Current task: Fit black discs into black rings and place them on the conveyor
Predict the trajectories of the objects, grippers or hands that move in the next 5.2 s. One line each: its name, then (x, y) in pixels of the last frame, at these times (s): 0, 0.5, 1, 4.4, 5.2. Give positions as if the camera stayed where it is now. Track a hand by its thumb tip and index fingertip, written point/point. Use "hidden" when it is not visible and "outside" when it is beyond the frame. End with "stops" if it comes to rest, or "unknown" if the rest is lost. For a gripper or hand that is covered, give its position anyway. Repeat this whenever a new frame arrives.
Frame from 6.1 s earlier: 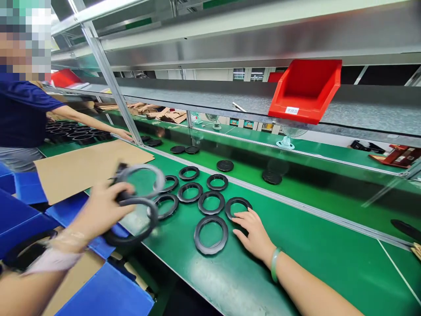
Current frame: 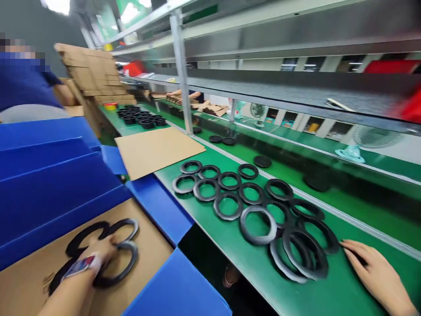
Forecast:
black plastic ring: hidden hidden hidden (303, 237) outside

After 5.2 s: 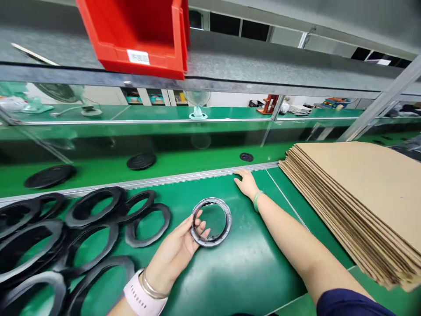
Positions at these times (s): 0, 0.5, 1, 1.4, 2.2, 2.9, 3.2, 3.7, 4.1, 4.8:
black plastic ring: (211, 222) (203, 237) (203, 226) (203, 218) stops
black plastic disc: (246, 157) (244, 155) (240, 155) (219, 205) (213, 206) (214, 206) (215, 206) (215, 206) (214, 206) (212, 208)
left hand: (195, 219)/(200, 212) (199, 222)/(208, 226) unknown
right hand: (236, 178)/(233, 173) (243, 158)/(244, 153) (240, 154)/(239, 155) (220, 207)/(217, 207) (210, 218)/(209, 220) (208, 217)/(208, 217) (208, 219)/(206, 217) (210, 219)/(202, 212) (209, 220)/(202, 215) (212, 207)/(211, 194)

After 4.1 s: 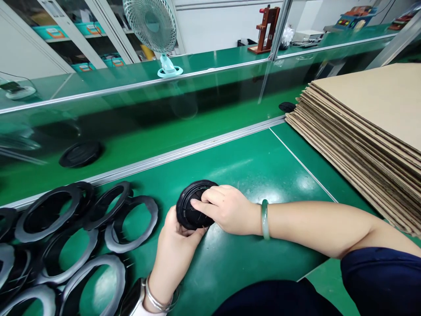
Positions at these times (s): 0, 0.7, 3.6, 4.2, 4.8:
black plastic ring: (108, 205) (108, 205) (199, 203) (193, 199) (209, 212)
black plastic disc: (287, 107) (287, 107) (256, 110) (217, 176) (198, 211)
left hand: (207, 222)/(192, 205) (207, 220)/(190, 206) (193, 220)/(192, 197) (194, 220)/(182, 204) (210, 231)/(204, 211)
right hand: (204, 209)/(193, 204) (205, 191)/(201, 175) (259, 110)/(259, 110) (220, 171)/(215, 168) (204, 208)/(204, 205)

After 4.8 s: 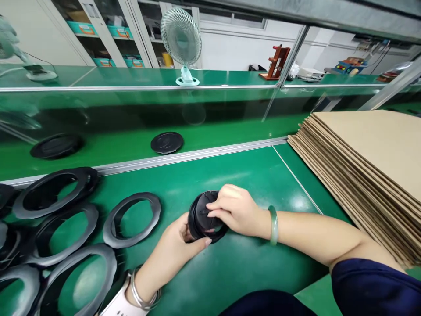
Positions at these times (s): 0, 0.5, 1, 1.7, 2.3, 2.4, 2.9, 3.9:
black plastic ring: (208, 218) (206, 212) stops
left hand: (211, 236)/(205, 216) (212, 232)/(200, 212) (212, 232)/(200, 211) (212, 230)/(198, 213) (211, 229)/(198, 212) (211, 229)/(198, 212) (211, 229)/(198, 212) (209, 229)/(197, 205)
right hand: (211, 211)/(210, 209) (207, 217)/(209, 214) (208, 216)/(211, 215) (211, 214)/(202, 204) (210, 218)/(200, 209) (210, 218)/(201, 209) (210, 214)/(201, 203) (209, 196)/(218, 194)

